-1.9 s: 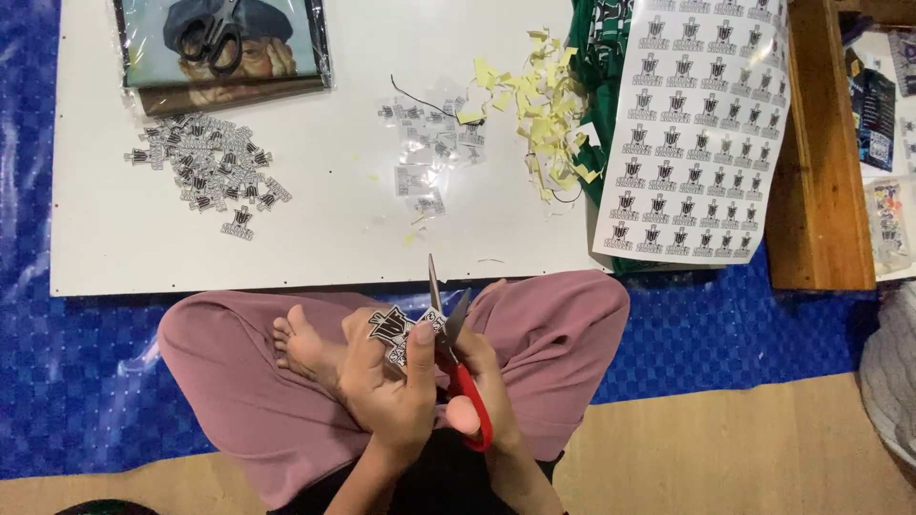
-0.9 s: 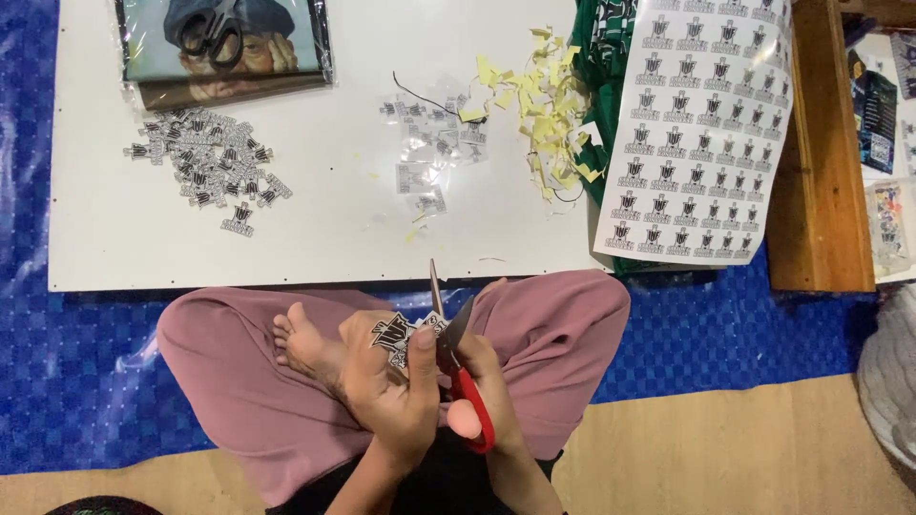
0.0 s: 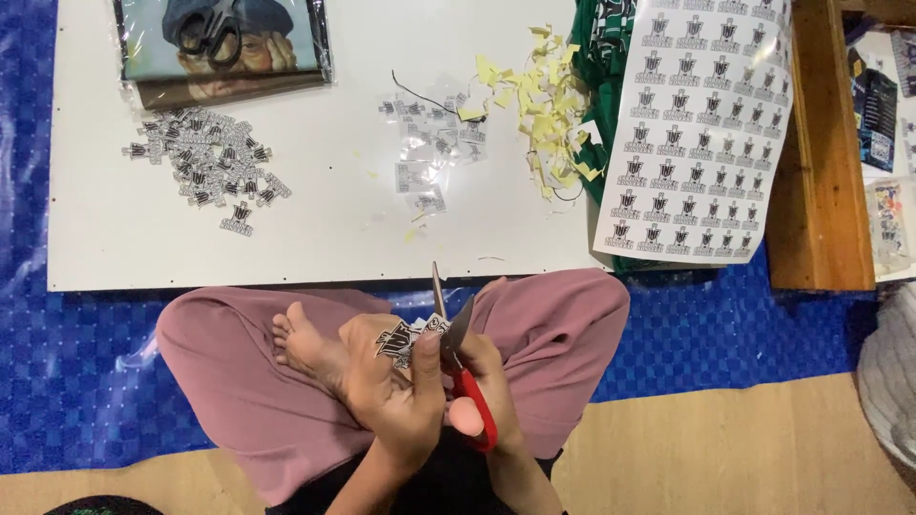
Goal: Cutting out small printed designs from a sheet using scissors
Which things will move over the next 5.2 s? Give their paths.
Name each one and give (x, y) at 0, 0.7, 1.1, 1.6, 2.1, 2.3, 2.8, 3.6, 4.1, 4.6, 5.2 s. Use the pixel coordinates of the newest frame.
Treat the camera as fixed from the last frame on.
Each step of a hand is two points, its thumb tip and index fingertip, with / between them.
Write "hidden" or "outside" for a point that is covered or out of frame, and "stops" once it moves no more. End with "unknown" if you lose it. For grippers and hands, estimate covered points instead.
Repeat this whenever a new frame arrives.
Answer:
black-and-white logo sticker: (411, 340) (408, 341) (404, 338) (405, 325) (401, 322) (405, 326) (406, 327) (411, 328) (412, 332) stops
left hand: (433, 332)/(427, 338) (434, 337)/(426, 345) (430, 339)/(426, 351) (416, 335)/(391, 357) (420, 343)/(421, 342) (422, 349)/(422, 344) (425, 348)/(423, 344) (429, 343)/(417, 333) (428, 346)/(421, 350) (429, 343)/(426, 347) (434, 342)/(433, 346)
right hand: (453, 411)/(423, 357) (432, 383)/(429, 366) (436, 384)/(436, 379) (426, 403)/(427, 381) (473, 436)/(406, 357) (485, 444)/(407, 368) (489, 451)/(407, 372) (470, 433)/(415, 374) (477, 440)/(410, 359) (474, 438)/(413, 360) (447, 402)/(417, 353)

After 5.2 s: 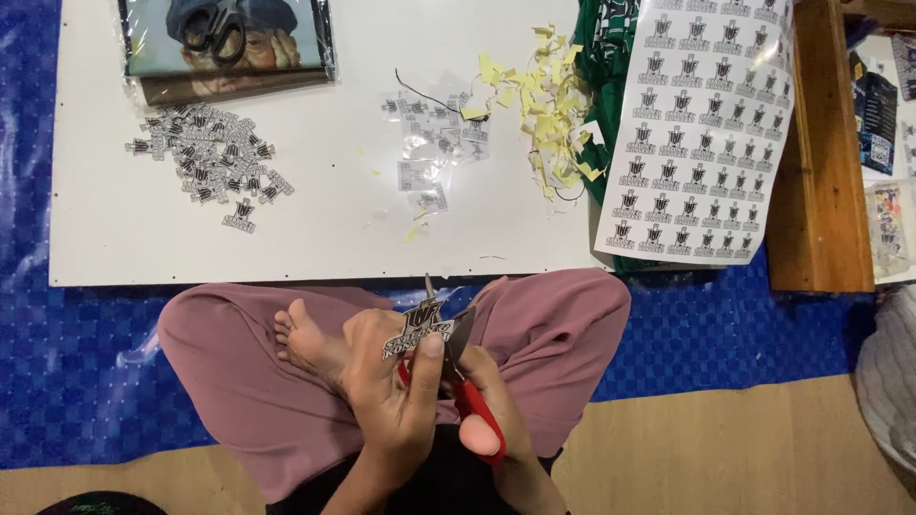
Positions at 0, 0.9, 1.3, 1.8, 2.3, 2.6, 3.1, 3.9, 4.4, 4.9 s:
black-and-white logo sticker: (419, 329) (419, 338) (415, 334) (416, 342) (415, 351) (414, 351) (415, 351) (417, 363) (418, 364) (412, 351)
left hand: (436, 339)/(434, 342) (435, 348)/(435, 352) (428, 353)/(425, 353) (431, 357)/(428, 359) (436, 360)/(442, 355) (435, 359)/(436, 358) (438, 357)/(442, 354) (442, 362)/(444, 361) (445, 366)/(450, 368) (430, 363)/(441, 361)
right hand: (448, 399)/(417, 350) (472, 419)/(424, 384) (490, 439)/(417, 390) (489, 445)/(417, 394) (474, 434)/(422, 374) (491, 453)/(418, 385) (480, 443)/(417, 378) (477, 439)/(425, 379) (483, 440)/(429, 385) (486, 455)/(425, 398)

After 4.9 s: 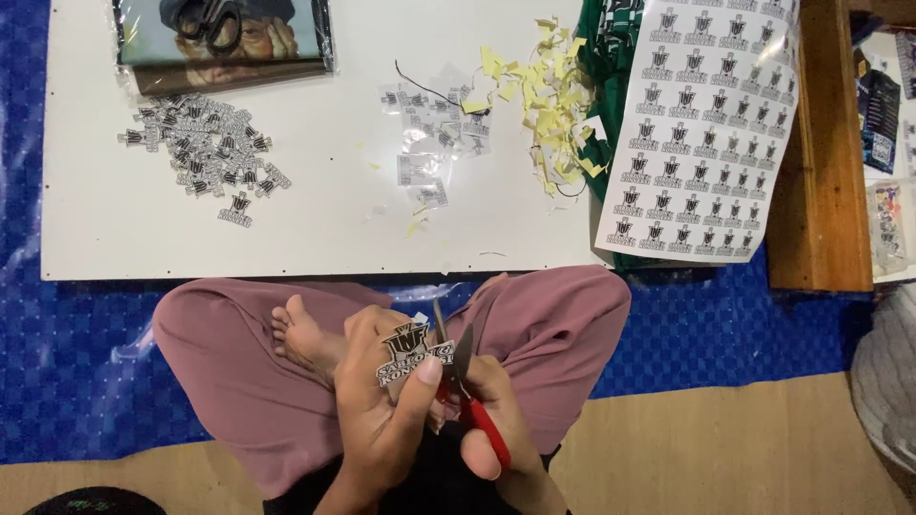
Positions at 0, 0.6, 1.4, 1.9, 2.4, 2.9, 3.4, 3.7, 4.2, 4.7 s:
black-and-white logo sticker: (414, 353) (421, 350) (420, 351) (430, 340) (434, 337) (439, 335) (439, 333) (438, 335) (427, 335) (410, 379)
left hand: (433, 366)/(443, 364) (438, 363)/(439, 361) (435, 366)/(437, 360) (439, 360)/(428, 367) (434, 358)/(420, 372) (429, 359)/(417, 374) (430, 362)/(413, 377) (428, 360)/(411, 379) (426, 362)/(408, 377) (436, 380)/(433, 379)
right hand: (489, 463)/(427, 401) (500, 474)/(416, 384) (496, 473)/(409, 380) (493, 471)/(424, 413) (489, 464)/(405, 389) (485, 475)/(419, 414) (478, 473)/(430, 421) (470, 475)/(414, 412) (478, 475)/(423, 419) (488, 476)/(425, 409)

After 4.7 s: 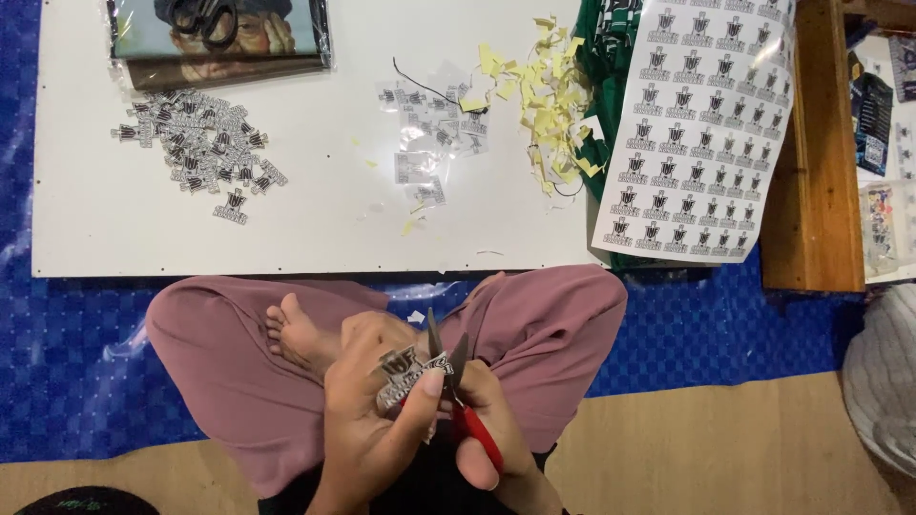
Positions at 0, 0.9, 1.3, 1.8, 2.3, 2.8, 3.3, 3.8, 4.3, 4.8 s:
red-handled scissors: (452, 396) (453, 398) (443, 364) (439, 350) (438, 346) (440, 349) (441, 353) (442, 360) (440, 364) (435, 369)
black-and-white logo sticker: (409, 378) (406, 387) (402, 344) (402, 320) (399, 313) (402, 317) (402, 323) (400, 321) (398, 323) (392, 317)
left hand: (435, 379)/(432, 378) (438, 380)/(440, 405) (428, 341)/(425, 340) (426, 319)/(424, 326) (423, 317)/(426, 317) (426, 323)/(429, 323) (427, 326)/(426, 330) (419, 326)/(428, 329) (417, 333)/(425, 332) (404, 327)/(410, 323)
right hand: (488, 474)/(423, 408) (485, 467)/(432, 421) (423, 384)/(413, 372) (447, 388)/(407, 350) (441, 383)/(408, 352) (426, 366)/(408, 354) (444, 389)/(408, 353) (436, 384)/(408, 361) (429, 381)/(408, 370) (437, 399)/(414, 383)

